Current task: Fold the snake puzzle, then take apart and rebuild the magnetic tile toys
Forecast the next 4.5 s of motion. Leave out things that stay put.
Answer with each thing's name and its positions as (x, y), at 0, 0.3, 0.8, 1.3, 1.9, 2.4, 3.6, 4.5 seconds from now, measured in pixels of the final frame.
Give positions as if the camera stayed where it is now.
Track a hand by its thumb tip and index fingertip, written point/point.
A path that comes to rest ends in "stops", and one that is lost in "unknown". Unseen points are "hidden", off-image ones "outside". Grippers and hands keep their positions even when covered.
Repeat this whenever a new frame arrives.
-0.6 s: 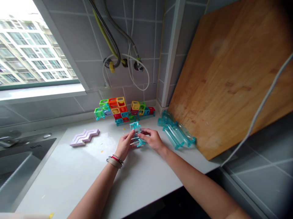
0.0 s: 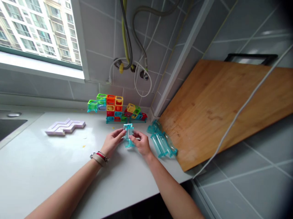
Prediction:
translucent teal curved tube: (129, 136) (141, 148) (152, 149) stops
translucent teal curved track piece: (94, 109) (94, 109) (94, 109) (94, 109) (94, 109) (97, 112) (115, 134) (115, 133)
left hand: (126, 132)/(126, 130) (122, 129)/(121, 130) (124, 132)/(124, 135) (124, 133)/(125, 137) (123, 135)/(125, 137) (117, 130)/(117, 130) (113, 128)/(117, 131) (114, 127)/(119, 130)
right hand: (130, 136)/(132, 132) (138, 145)/(142, 135) (146, 146)/(149, 139) (115, 111)/(116, 106) (101, 106)/(100, 105) (102, 115)/(102, 109) (126, 114)/(126, 114) (135, 115)/(137, 117)

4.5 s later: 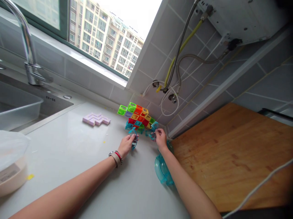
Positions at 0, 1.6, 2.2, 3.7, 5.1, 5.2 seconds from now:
translucent teal curved track piece: (134, 139) (138, 152) (145, 155) (147, 146) (143, 145) (143, 144)
translucent teal curved track piece: (152, 131) (147, 156) (148, 156) (148, 147) (144, 146) (144, 145)
left hand: (137, 134)/(138, 137) (143, 149)/(143, 152) (149, 151)/(147, 156) (148, 141)/(148, 147) (146, 140)/(144, 137) (144, 138)/(142, 135)
right hand: (156, 129)/(156, 131) (150, 153)/(147, 152) (152, 155)/(148, 153) (156, 150)/(155, 146) (142, 154)/(150, 145) (139, 155)/(145, 149)

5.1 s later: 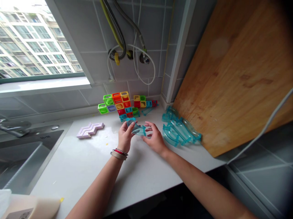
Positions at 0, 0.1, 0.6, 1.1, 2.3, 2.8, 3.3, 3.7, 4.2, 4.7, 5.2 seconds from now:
translucent teal curved track piece: (137, 129) (135, 128) (142, 134) (160, 141) (161, 138) stops
translucent teal curved track piece: (138, 130) (136, 129) (143, 135) (161, 141) (162, 138) stops
left hand: (135, 123)/(134, 121) (133, 122)/(132, 121) (145, 126)/(143, 126) (165, 139)/(167, 140) (160, 138)/(162, 133) (126, 102)/(126, 100) (121, 103)/(118, 91) (122, 102)/(120, 93) (118, 108)/(115, 96) (110, 104)/(107, 98) (110, 102)/(107, 96)
right hand: (142, 136)/(145, 124) (140, 138)/(144, 130) (146, 179)/(141, 184) (152, 196)/(140, 194) (158, 201)/(132, 199) (144, 188)/(123, 186) (143, 187)/(124, 185) (142, 186)/(124, 184) (141, 186)/(123, 184) (140, 185)/(123, 184) (139, 186)/(123, 184)

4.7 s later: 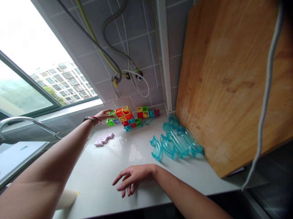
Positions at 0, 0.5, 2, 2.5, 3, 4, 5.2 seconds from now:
green magnetic cube: (113, 114) (112, 114) hidden (100, 127) (107, 133) (107, 146) (103, 154)
green magnetic cube: (110, 122) (110, 122) hidden (108, 140) (124, 145) (125, 145) (125, 153)
purple magnetic cube: (117, 121) (117, 121) hidden (116, 135) (134, 146) (136, 145) (136, 151)
right hand: (118, 193)/(113, 189) (117, 193)/(113, 189) (116, 195)/(112, 191) (117, 168)/(123, 154) (128, 152)/(134, 146) (133, 147)/(134, 145) (141, 140)/(135, 156)

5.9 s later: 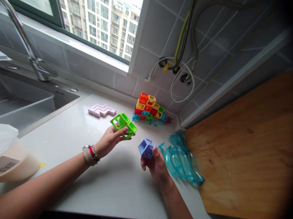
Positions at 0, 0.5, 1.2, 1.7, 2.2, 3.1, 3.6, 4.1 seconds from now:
green magnetic cube: (120, 123) (108, 115) (128, 131) (133, 136) (133, 136) (132, 134) (130, 133) (128, 134)
green magnetic cube: (130, 130) (114, 123) (125, 140) (127, 141) (127, 141) (127, 140) (128, 144) (125, 147)
purple magnetic cube: (146, 148) (134, 126) (123, 122) stops
green magnetic cube: (161, 110) (161, 110) (161, 110) (160, 111) (163, 109) (166, 117) (162, 133) (146, 142)
yellow magnetic cube: (156, 107) (156, 107) (156, 107) (156, 107) (159, 107) (159, 115) (152, 133) (138, 141)
left hand: (129, 129)/(132, 126) (116, 116)/(118, 116) (132, 138)/(131, 132) (134, 145)/(132, 139) (134, 146)/(130, 140) (134, 143)/(133, 137) (133, 140)/(135, 135) (130, 142)/(135, 137)
right hand: (153, 147)/(144, 152) (129, 129)/(135, 123) (162, 111)/(161, 112) (159, 115)/(158, 112) (159, 112)/(162, 110) (164, 109)/(166, 117) (159, 121)/(160, 127) (152, 136)/(151, 137)

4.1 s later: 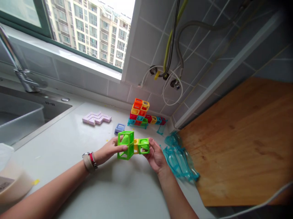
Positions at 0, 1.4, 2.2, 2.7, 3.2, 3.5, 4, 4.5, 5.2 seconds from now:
green magnetic cube: (126, 139) (126, 136) (126, 137) (125, 137) (120, 132) (119, 133) (109, 116) (107, 126) (125, 143)
green magnetic cube: (124, 153) (127, 148) (126, 150) (125, 151) (125, 143) (125, 144) (109, 132) (116, 136) (123, 154)
green magnetic cube: (144, 146) (143, 135) (140, 138) (139, 139) (131, 128) (131, 129) (116, 114) (119, 120) (137, 144)
yellow magnetic cube: (136, 146) (132, 159) (130, 161) (128, 161) (133, 152) (132, 153) (134, 152) (122, 141) (119, 134)
left hand: (128, 147)/(132, 142) (129, 142)/(130, 140) (130, 142)/(134, 139) (130, 141)/(134, 138) (124, 133)/(130, 131) (125, 135)/(129, 130) (104, 120)/(114, 120) (115, 128)/(121, 121) (131, 152)/(132, 139)
right hand: (149, 139)/(148, 140) (137, 157)/(138, 141) (130, 166)/(132, 142) (129, 167)/(130, 143) (129, 157)/(134, 143) (131, 156)/(130, 149) (132, 153)/(133, 145) (117, 146)/(120, 136) (135, 150)/(138, 140)

